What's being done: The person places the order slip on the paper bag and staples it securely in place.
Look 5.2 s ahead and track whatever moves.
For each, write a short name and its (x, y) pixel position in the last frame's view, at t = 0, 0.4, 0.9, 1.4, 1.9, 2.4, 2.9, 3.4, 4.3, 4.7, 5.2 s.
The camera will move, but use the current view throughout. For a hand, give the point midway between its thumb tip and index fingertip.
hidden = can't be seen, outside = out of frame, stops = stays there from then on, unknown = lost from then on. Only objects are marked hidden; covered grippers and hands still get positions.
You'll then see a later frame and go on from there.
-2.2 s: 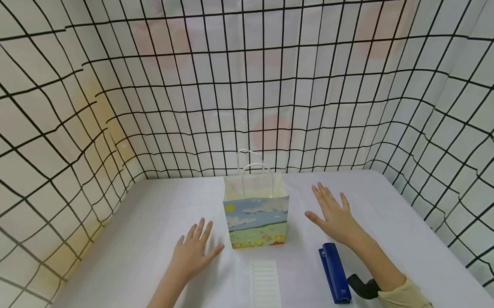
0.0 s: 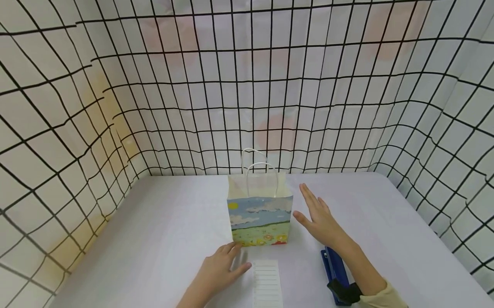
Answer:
white order slip: (267, 285) (267, 285) (267, 285) (267, 285) (267, 285) (267, 285) (267, 283) (267, 283) (262, 279) (262, 275) (262, 268)
left hand: (249, 253) (254, 254) (258, 255) (262, 257) (264, 262) (263, 266) (263, 265) (261, 266) (260, 255) (260, 248) (260, 240)
right hand: (299, 198) (297, 195) (295, 191) (291, 188) (287, 186) (286, 184) (286, 184) (285, 184) (282, 185) (280, 187) (279, 191)

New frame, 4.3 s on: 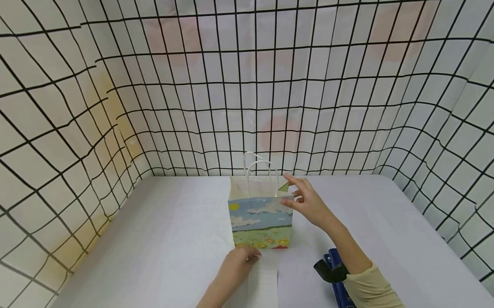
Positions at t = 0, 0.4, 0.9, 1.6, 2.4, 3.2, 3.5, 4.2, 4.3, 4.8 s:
white order slip: (264, 283) (264, 279) (264, 272) (262, 246) (263, 230) (264, 222) (265, 220) stops
left hand: (262, 258) (263, 251) (263, 243) (261, 228) (260, 215) (258, 207) (258, 203) (255, 199) (255, 199) (245, 195)
right hand: (285, 187) (283, 189) (282, 193) (282, 194) (282, 195) (278, 194) (276, 196) stops

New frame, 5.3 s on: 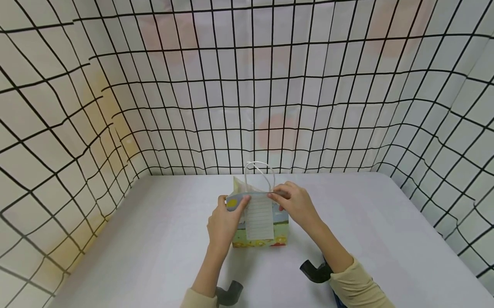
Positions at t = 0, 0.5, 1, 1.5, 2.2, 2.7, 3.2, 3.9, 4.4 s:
left hand: (242, 197) (243, 199) (244, 199) (249, 199) (248, 198) (246, 195) (249, 192) (250, 195) (254, 200)

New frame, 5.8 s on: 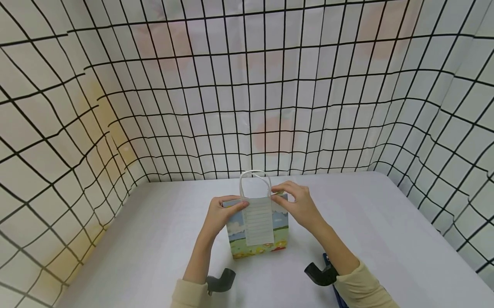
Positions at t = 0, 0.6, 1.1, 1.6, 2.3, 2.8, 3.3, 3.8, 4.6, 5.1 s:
blue stapler: (337, 287) (337, 287) (337, 287) (337, 287) (339, 277) (340, 276) (341, 276) (344, 274) (343, 260) (334, 244)
right hand: (273, 195) (293, 195) (315, 218) (337, 240) (346, 265) (348, 278) (346, 280) (344, 275) (349, 244) (345, 235)

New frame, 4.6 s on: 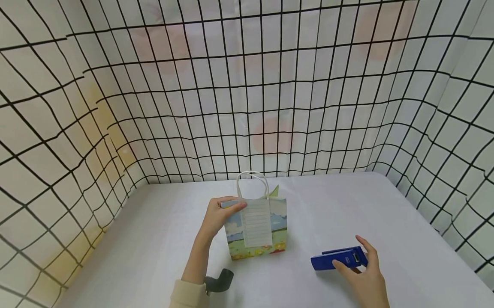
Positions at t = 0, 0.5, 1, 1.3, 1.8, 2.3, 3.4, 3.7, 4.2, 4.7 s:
blue stapler: (339, 259) (331, 244) (313, 243) (315, 239) (317, 228) (315, 215) (306, 192) (306, 186) (302, 177) (296, 171)
right hand: (347, 244) (343, 235) (326, 232) (330, 227) (324, 220) (319, 210) (307, 188) (308, 181) (302, 172) (297, 167)

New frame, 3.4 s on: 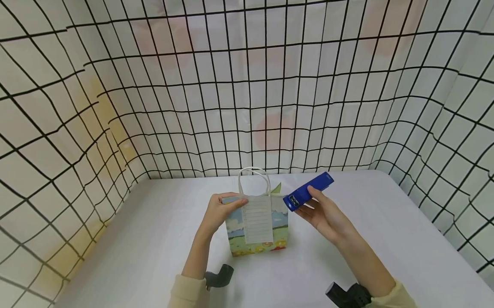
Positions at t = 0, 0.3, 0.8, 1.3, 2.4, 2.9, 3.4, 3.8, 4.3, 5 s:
blue stapler: (309, 191) (310, 185) (305, 175) (300, 169) (277, 151) (274, 154) (275, 161) (272, 166) (268, 169) (263, 174)
right hand: (309, 186) (311, 179) (305, 170) (300, 164) (277, 149) (271, 156) (274, 163) (271, 168) (270, 171) (265, 175)

